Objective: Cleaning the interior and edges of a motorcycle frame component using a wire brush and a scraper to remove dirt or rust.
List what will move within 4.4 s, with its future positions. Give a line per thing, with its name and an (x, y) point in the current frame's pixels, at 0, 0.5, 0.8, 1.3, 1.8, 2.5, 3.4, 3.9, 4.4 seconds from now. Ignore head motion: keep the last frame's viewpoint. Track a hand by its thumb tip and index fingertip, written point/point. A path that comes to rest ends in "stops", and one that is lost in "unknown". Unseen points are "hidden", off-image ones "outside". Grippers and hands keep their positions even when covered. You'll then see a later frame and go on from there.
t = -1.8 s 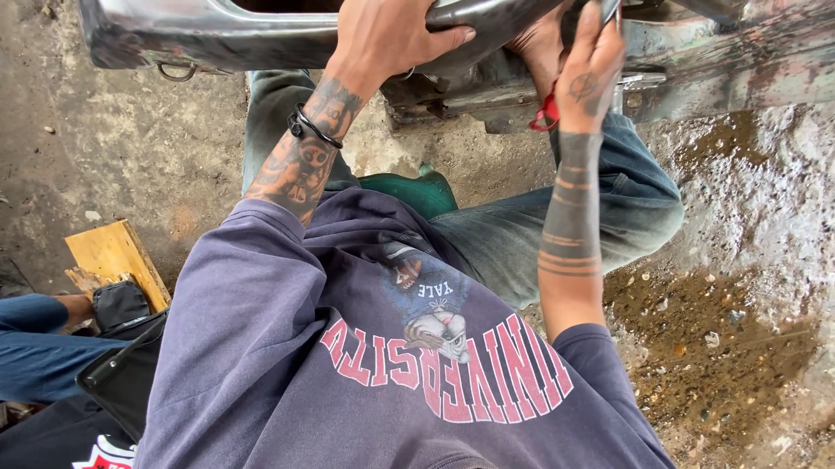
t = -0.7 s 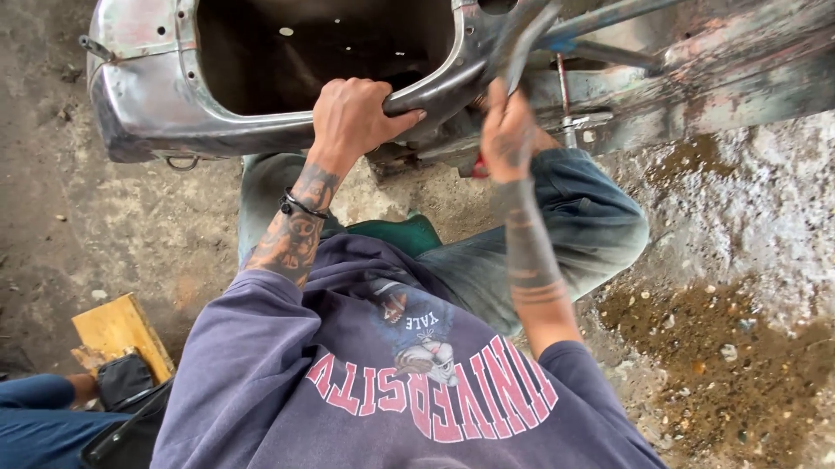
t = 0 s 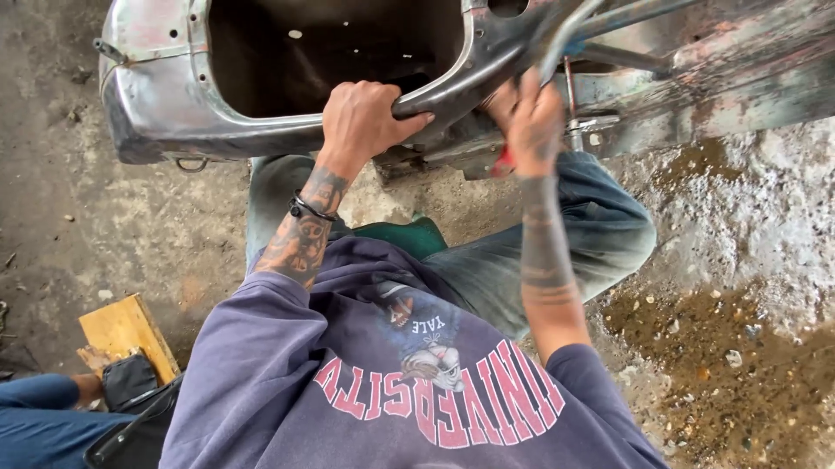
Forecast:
wire brush with grey handle: (558, 36) (531, 63) (581, 38) (498, 77) (554, 58) (525, 72) (518, 64) (537, 57) (564, 41)
right hand: (529, 78)/(515, 103) (505, 101)/(496, 122) (547, 62)/(538, 81) (491, 112)/(507, 102) (527, 91)/(516, 108) (505, 108)/(501, 134) (503, 106)/(494, 128) (518, 94)/(510, 116) (536, 77)/(525, 102)

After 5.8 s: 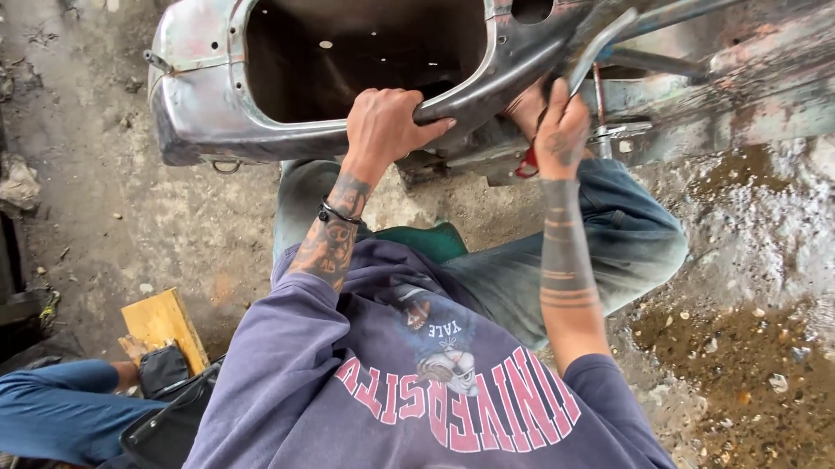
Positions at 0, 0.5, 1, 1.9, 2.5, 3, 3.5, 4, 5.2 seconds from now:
wire brush with grey handle: (591, 46) (551, 60) (540, 56) (546, 55) (600, 32) (595, 30) (590, 30) (564, 48) (588, 41)
right hand: (558, 86)/(548, 113) (526, 100)/(532, 96) (526, 96)/(518, 124) (527, 89)/(517, 104) (573, 61)/(556, 84) (568, 62)/(552, 84) (557, 69)/(541, 92) (537, 84)/(526, 113) (566, 54)/(554, 78)

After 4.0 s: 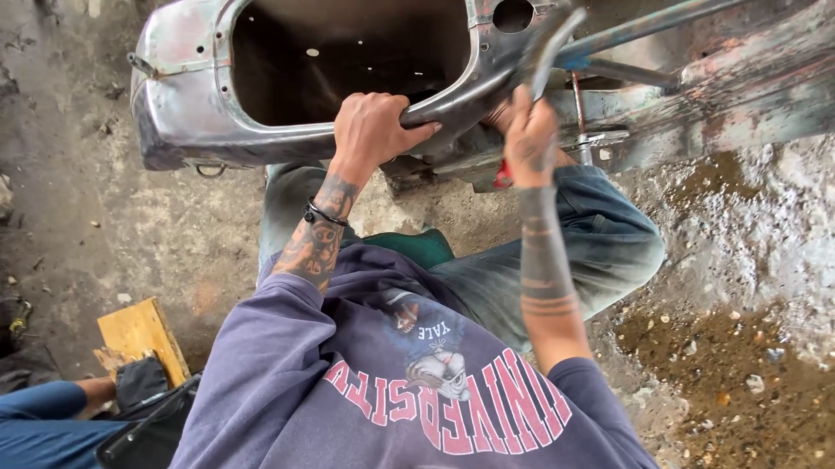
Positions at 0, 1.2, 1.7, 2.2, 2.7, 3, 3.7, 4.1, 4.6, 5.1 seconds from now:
wire brush with grey handle: (547, 55) (569, 49) (577, 44) (573, 37) (553, 29) (542, 29) (532, 40) (547, 37) (536, 37) (526, 46)
right hand: (522, 89)/(512, 117) (549, 60)/(538, 84) (558, 57)/(545, 83) (553, 55)/(540, 80) (535, 61)/(524, 88) (530, 50)/(518, 77) (512, 84)/(505, 112) (522, 75)/(511, 107) (520, 71)/(508, 96) (510, 81)/(501, 110)

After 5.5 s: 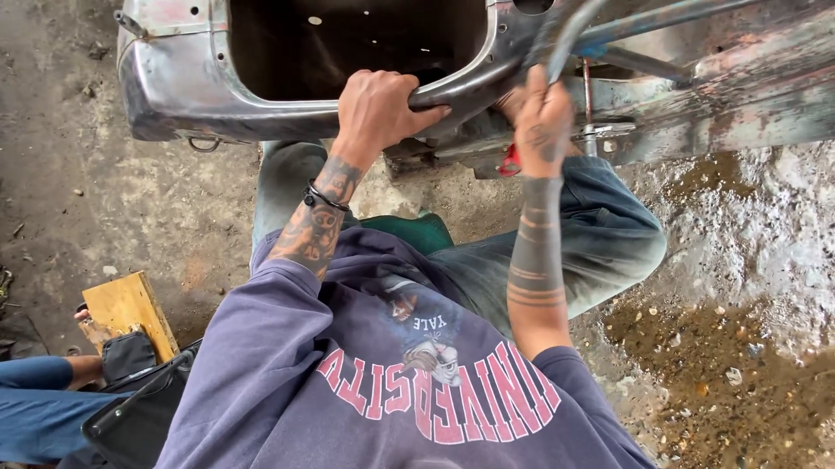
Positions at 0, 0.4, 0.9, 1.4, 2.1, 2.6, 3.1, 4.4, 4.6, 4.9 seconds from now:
wire brush with grey handle: (565, 36) (564, 41) (550, 53) (570, 48) (554, 53) (529, 50) (518, 52) (317, 90) (406, 80) (462, 95)
bare metal motorcycle frame: (415, 57) (417, 58) (414, 57) (422, 54) (432, 46) (427, 48) (417, 42) (363, 71) (357, 74) (363, 83)
left hand: (447, 108)/(397, 111) (448, 107)/(398, 111) (445, 109)/(395, 112) (440, 119)/(407, 107) (444, 119)/(410, 103) (443, 123)/(407, 110) (444, 114)/(414, 101) (223, 67)/(239, 63) (226, 71)/(241, 73) (241, 74)/(245, 79)
right hand: (540, 70)/(526, 96) (538, 77)/(529, 108) (527, 92)/(518, 121) (540, 87)/(530, 108) (532, 90)/(521, 121) (526, 84)/(519, 112) (499, 95)/(500, 128) (323, 134)/(350, 154) (400, 121)/(420, 157) (453, 109)/(473, 152)

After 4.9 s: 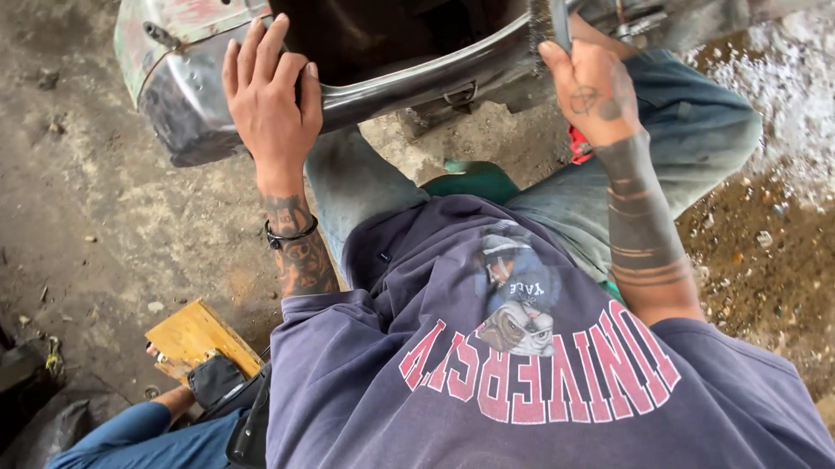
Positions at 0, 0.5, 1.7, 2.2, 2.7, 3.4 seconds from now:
wire brush with grey handle: (553, 22) (550, 20) hidden hidden outside outside
bare metal motorcycle frame: (437, 36) (428, 32) outside stops
left hand: (309, 61)/(309, 67) (315, 61)/(310, 70) outside outside outside outside

